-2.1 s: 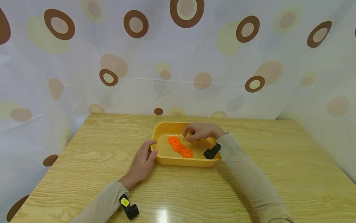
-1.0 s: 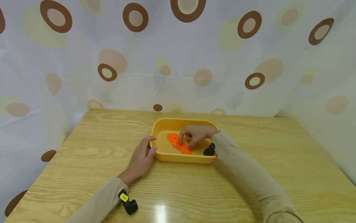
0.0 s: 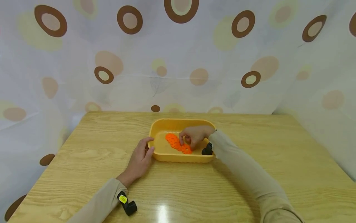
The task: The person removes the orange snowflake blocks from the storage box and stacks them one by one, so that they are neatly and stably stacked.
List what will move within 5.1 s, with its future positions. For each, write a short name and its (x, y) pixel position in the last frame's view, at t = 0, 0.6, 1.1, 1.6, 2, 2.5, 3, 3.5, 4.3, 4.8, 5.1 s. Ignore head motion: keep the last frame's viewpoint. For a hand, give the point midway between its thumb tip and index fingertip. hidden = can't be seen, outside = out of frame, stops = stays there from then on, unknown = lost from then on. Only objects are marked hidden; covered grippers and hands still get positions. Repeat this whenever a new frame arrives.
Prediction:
orange snowflake block: (186, 150) (186, 148) (183, 146) (182, 142) (181, 134) (190, 126) (201, 124) (212, 126) (227, 136) (226, 140) (227, 142)
right hand: (192, 146) (193, 144) (191, 144) (188, 140) (189, 132) (195, 125) (207, 122) (217, 125) (230, 133) (231, 137) (233, 138)

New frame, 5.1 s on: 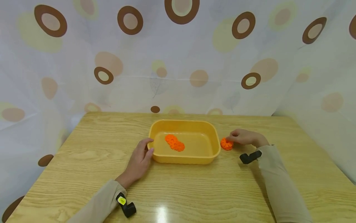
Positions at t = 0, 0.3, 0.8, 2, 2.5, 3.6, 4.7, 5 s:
right hand: (233, 140) (234, 139) (234, 139) (203, 127) (189, 129) (182, 136) (182, 144) (183, 144)

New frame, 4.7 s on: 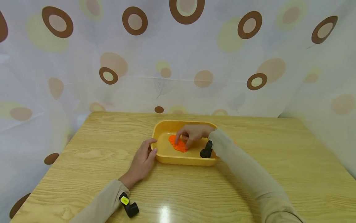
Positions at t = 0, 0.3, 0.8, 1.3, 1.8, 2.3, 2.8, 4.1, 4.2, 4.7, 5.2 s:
orange snowflake block: (182, 147) (182, 147) (184, 148) (185, 147) (184, 145) (181, 142) (184, 137) (219, 129) (222, 131) (229, 137) (231, 143)
right hand: (185, 145) (187, 145) (189, 147) (192, 146) (191, 143) (187, 139) (190, 135) (225, 129) (229, 130) (237, 137) (237, 141)

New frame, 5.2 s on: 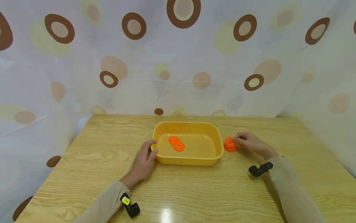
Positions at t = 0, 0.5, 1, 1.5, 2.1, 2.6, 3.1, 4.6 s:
right hand: (236, 141) (237, 142) (239, 143) (237, 143) (227, 134) (212, 128) (202, 128) (183, 134)

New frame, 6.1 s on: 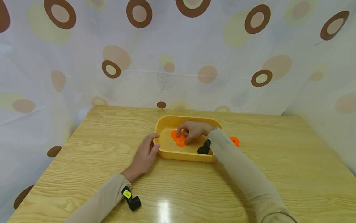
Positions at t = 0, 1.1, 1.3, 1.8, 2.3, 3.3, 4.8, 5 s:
orange snowflake block: (181, 142) (183, 145) (181, 143) (180, 138) (178, 128) (199, 124) (232, 131) (232, 134)
right hand: (186, 139) (190, 142) (189, 142) (185, 135) (184, 126) (203, 121) (237, 130) (236, 132)

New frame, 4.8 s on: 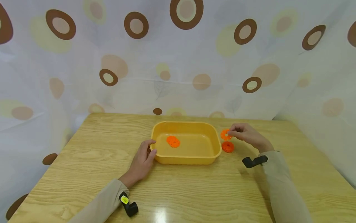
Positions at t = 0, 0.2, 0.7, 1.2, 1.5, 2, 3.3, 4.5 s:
orange snowflake block: (226, 135) (227, 138) (228, 144) stops
right hand: (231, 134) (230, 136) (230, 138) (229, 138) (229, 137) (226, 132) (188, 127) (176, 135)

